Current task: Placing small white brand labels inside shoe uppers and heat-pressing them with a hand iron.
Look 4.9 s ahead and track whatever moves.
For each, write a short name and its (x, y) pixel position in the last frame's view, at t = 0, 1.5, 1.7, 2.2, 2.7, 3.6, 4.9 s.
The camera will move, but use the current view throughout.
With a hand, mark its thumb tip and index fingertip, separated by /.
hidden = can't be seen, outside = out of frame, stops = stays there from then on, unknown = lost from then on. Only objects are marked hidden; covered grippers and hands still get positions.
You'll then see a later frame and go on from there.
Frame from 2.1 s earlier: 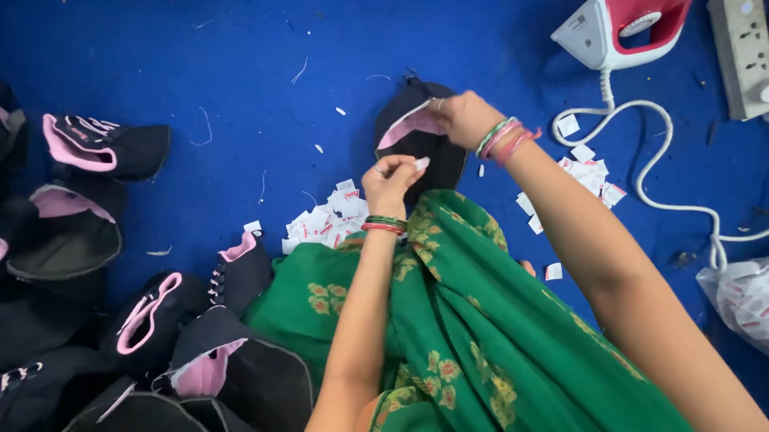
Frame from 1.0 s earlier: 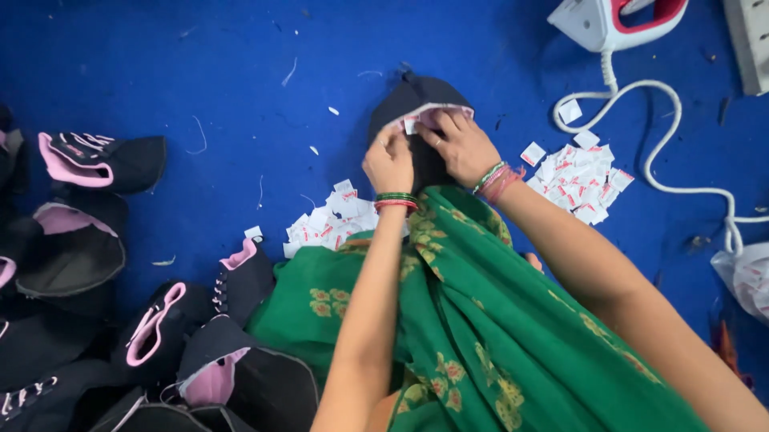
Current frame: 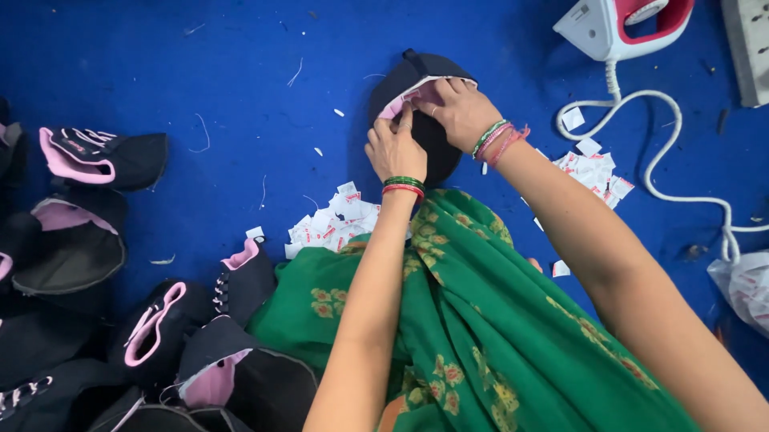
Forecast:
red and white hand iron: (627, 25) (617, 11) (617, 27) (479, 133) (484, 110) (470, 118) (487, 115)
black shoe upper with pink lining: (422, 110) (431, 111) (430, 107) (438, 102) (430, 96) (425, 102) (431, 89)
small white brand label: (407, 101) (423, 104) (421, 97) (428, 96) (421, 95) hidden (432, 89)
left hand: (408, 140)/(408, 104) (410, 142)/(415, 103) (412, 139)/(415, 97) (424, 136)/(425, 90) (433, 138)/(418, 92) (422, 136)/(403, 98) (416, 132)/(402, 88)
right hand: (444, 121)/(415, 102) outside (658, 22)/outside (468, 127)/(502, 96) (446, 117)/(479, 90) (441, 107)/(465, 73) (457, 101)/(486, 57)

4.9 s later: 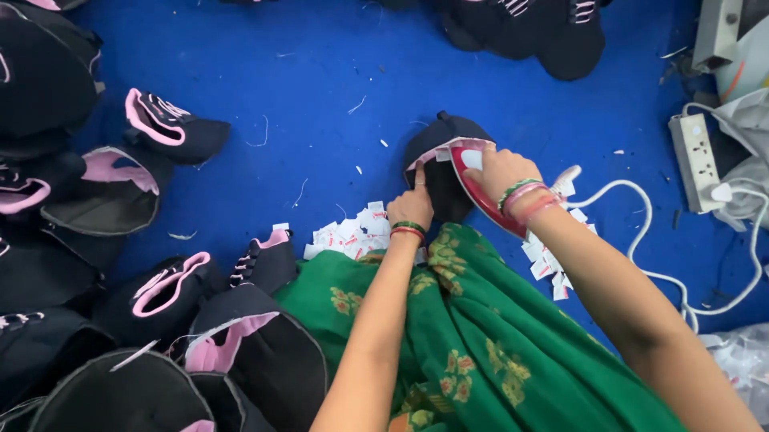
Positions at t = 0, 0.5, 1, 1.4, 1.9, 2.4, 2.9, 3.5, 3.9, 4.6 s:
red and white hand iron: (488, 186) (481, 189) (482, 183) (489, 183) (512, 207) (502, 181) (565, 228) (503, 139) (511, 136) (511, 136)
black shoe upper with pink lining: (445, 162) (451, 158) (447, 164) (448, 165) (453, 164) (463, 167) (488, 23) (505, 16) stops
black shoe upper with pink lining: (175, 128) (175, 128) (175, 128) (175, 128) (175, 128) (175, 128) (175, 128) (175, 128) (225, 112) (382, 238)
left hand: (422, 195)/(418, 158) (428, 194)/(421, 160) (428, 196)/(419, 163) (428, 197)/(420, 163) (455, 189)/(452, 156) (430, 195)/(423, 175) outside (188, 143)/(153, 112) (255, 124)/(252, 101) (389, 188)/(387, 169)
right hand: (467, 171)/(491, 147) (464, 183)/(480, 159) (462, 174)/(485, 157) (467, 171)/(491, 152) (488, 191)/(515, 179) (482, 183)/(505, 166) (558, 201)/(564, 192) (558, 106)/(528, 121) (527, 125)/(544, 106) (428, 232)/(419, 212)

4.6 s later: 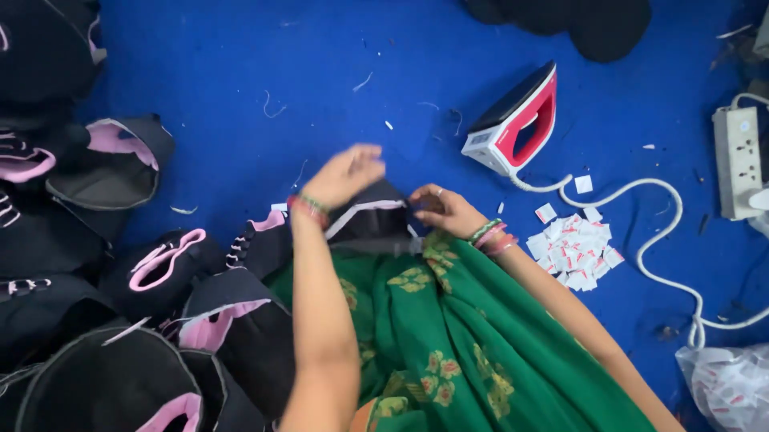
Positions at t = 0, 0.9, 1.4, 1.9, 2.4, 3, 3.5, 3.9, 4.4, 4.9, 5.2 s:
red and white hand iron: (517, 125) (517, 125) (517, 125) (517, 125) (517, 125) (517, 125) (517, 125) (517, 125) (517, 125) (522, 121) (528, 105)
black shoe upper with pink lining: (370, 218) (413, 171) (426, 161) (418, 161) (425, 164) (429, 172) (428, 168) (427, 162) (428, 164) (433, 161) (434, 159)
small white brand label: hidden hidden hidden (375, 193) (405, 197) (424, 165) (426, 162) (428, 154) (424, 153) (431, 150) (431, 146)
left hand: (382, 168)/(383, 149) (400, 144)/(392, 120) (411, 126)/(409, 111) (370, 196)/(371, 183) (395, 188)/(397, 181) (418, 160)/(416, 161) (421, 166)/(416, 162) (417, 177)/(423, 159) (417, 177)/(422, 155) (420, 175)/(428, 150) (421, 171)/(427, 146)
right hand: (419, 216)/(413, 196) (450, 235)/(437, 227) (428, 207)/(410, 185) (425, 201)/(405, 184) (419, 217)/(408, 187) (424, 207)/(419, 189) (440, 195)/(430, 169) (441, 187)/(430, 161) (441, 176)/(430, 155) (557, 117)/(573, 114) (540, 109)/(563, 94)

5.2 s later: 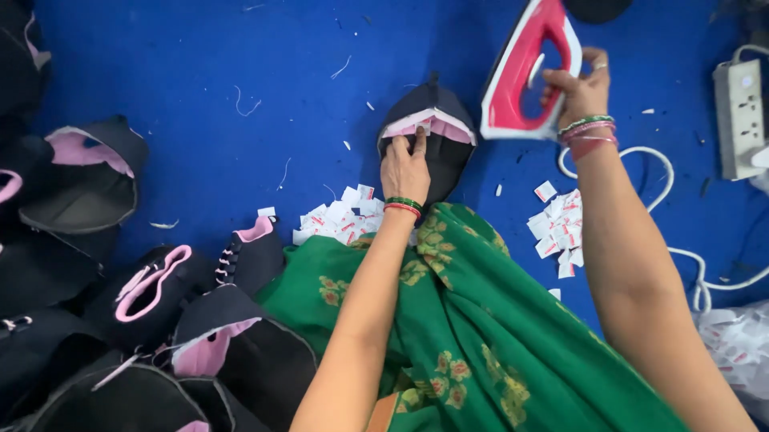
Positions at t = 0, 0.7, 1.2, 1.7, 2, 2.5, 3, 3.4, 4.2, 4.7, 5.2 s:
red and white hand iron: (530, 72) (477, 152) (468, 151) (456, 150) (461, 152) (476, 178) (465, 153) (474, 175) (562, 214) (564, 89) (556, 113)
black shoe upper with pink lining: (429, 139) (430, 133) (430, 132) (430, 131) (432, 126) (440, 133) (439, 130) (433, 134) (436, 136) (450, 124) hidden
left hand: (416, 153)/(420, 126) (420, 149)/(422, 121) (420, 153)/(420, 121) (420, 166)/(422, 138) (422, 166)/(423, 141) (420, 167)/(425, 148) (415, 164)/(421, 148) (418, 160)/(418, 123) (417, 156)/(421, 120) (415, 135)/(392, 112) unknown
right hand: (543, 76)/(567, 56) (458, 156)/(464, 121) (467, 138)/(464, 116) (467, 137)/(462, 113) (469, 139)/(462, 120) (490, 163)/(474, 139) (469, 142)/(459, 116) (488, 160)/(477, 134) (564, 180)/(564, 150) (577, 81)/(577, 81) (598, 102)/(611, 89)

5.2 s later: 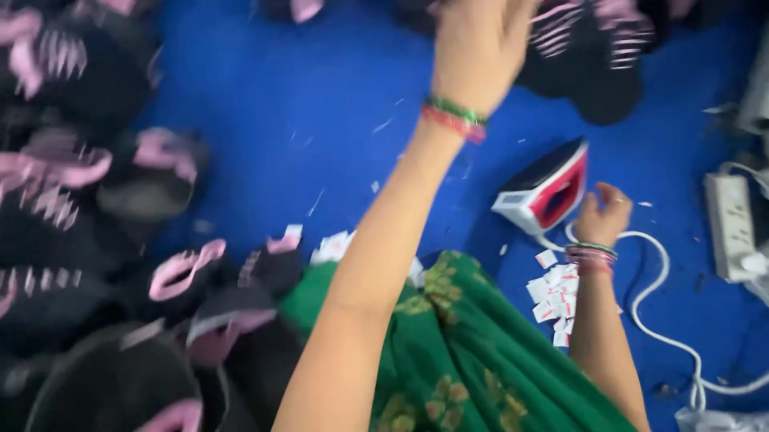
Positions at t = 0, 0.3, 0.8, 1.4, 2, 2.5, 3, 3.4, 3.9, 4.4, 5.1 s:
black shoe upper with pink lining: (269, 266) (262, 252) (360, 226) (441, 195) (452, 208) (453, 208) (457, 206) (455, 206) (455, 208) (450, 201) (451, 201)
black shoe upper with pink lining: (180, 278) (180, 278) (164, 278) (229, 218) stops
small white brand label: hidden hidden hidden hidden hidden (379, 221) (454, 204) (457, 203) (457, 206) (451, 197) (451, 189)
right hand: (588, 196)/(600, 188) (572, 196)/(572, 192) (444, 243)/(444, 203) (452, 227)/(475, 216) (469, 247)/(495, 230) (455, 238)/(459, 207) (456, 238)/(459, 205) (459, 242)/(462, 211) (456, 237)/(455, 207) (465, 223)/(461, 202) (564, 207)/(591, 194)

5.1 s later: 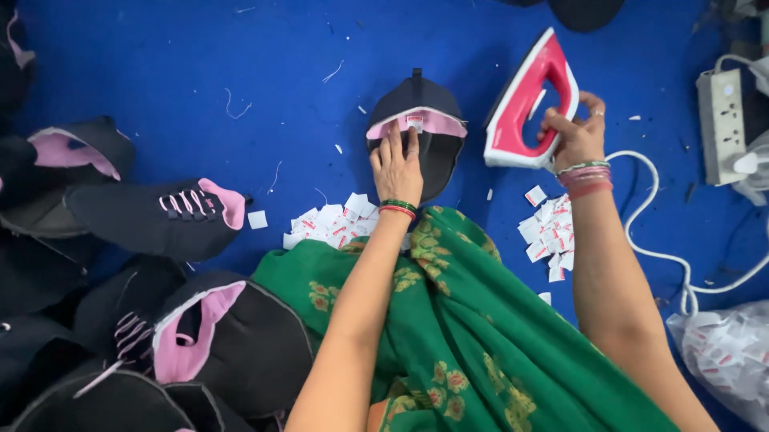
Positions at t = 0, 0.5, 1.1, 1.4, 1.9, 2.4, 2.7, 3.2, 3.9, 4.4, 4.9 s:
red and white hand iron: (531, 106) (474, 167) (472, 162) (452, 146) (452, 148) (443, 151) (462, 160) (466, 166) (445, 164) (523, 201) (510, 112)
left hand: (410, 156)/(410, 128) (411, 155)/(412, 126) (415, 154)/(411, 125) (414, 159)/(410, 127) (406, 160)/(389, 128) (408, 162)/(392, 130) (407, 163)/(391, 131) (406, 167)/(393, 134) (406, 167)/(395, 132) (395, 155)/(391, 123) unknown
right hand: (543, 118)/(571, 97) (469, 168)/(471, 133) (451, 157)/(455, 125) (436, 137)/(438, 104) (435, 143)/(433, 108) (427, 141)/(433, 106) (428, 159)/(433, 131) (444, 150)/(452, 118) (436, 161)/(441, 127) (508, 170)/(515, 143) (545, 82)/(542, 87)

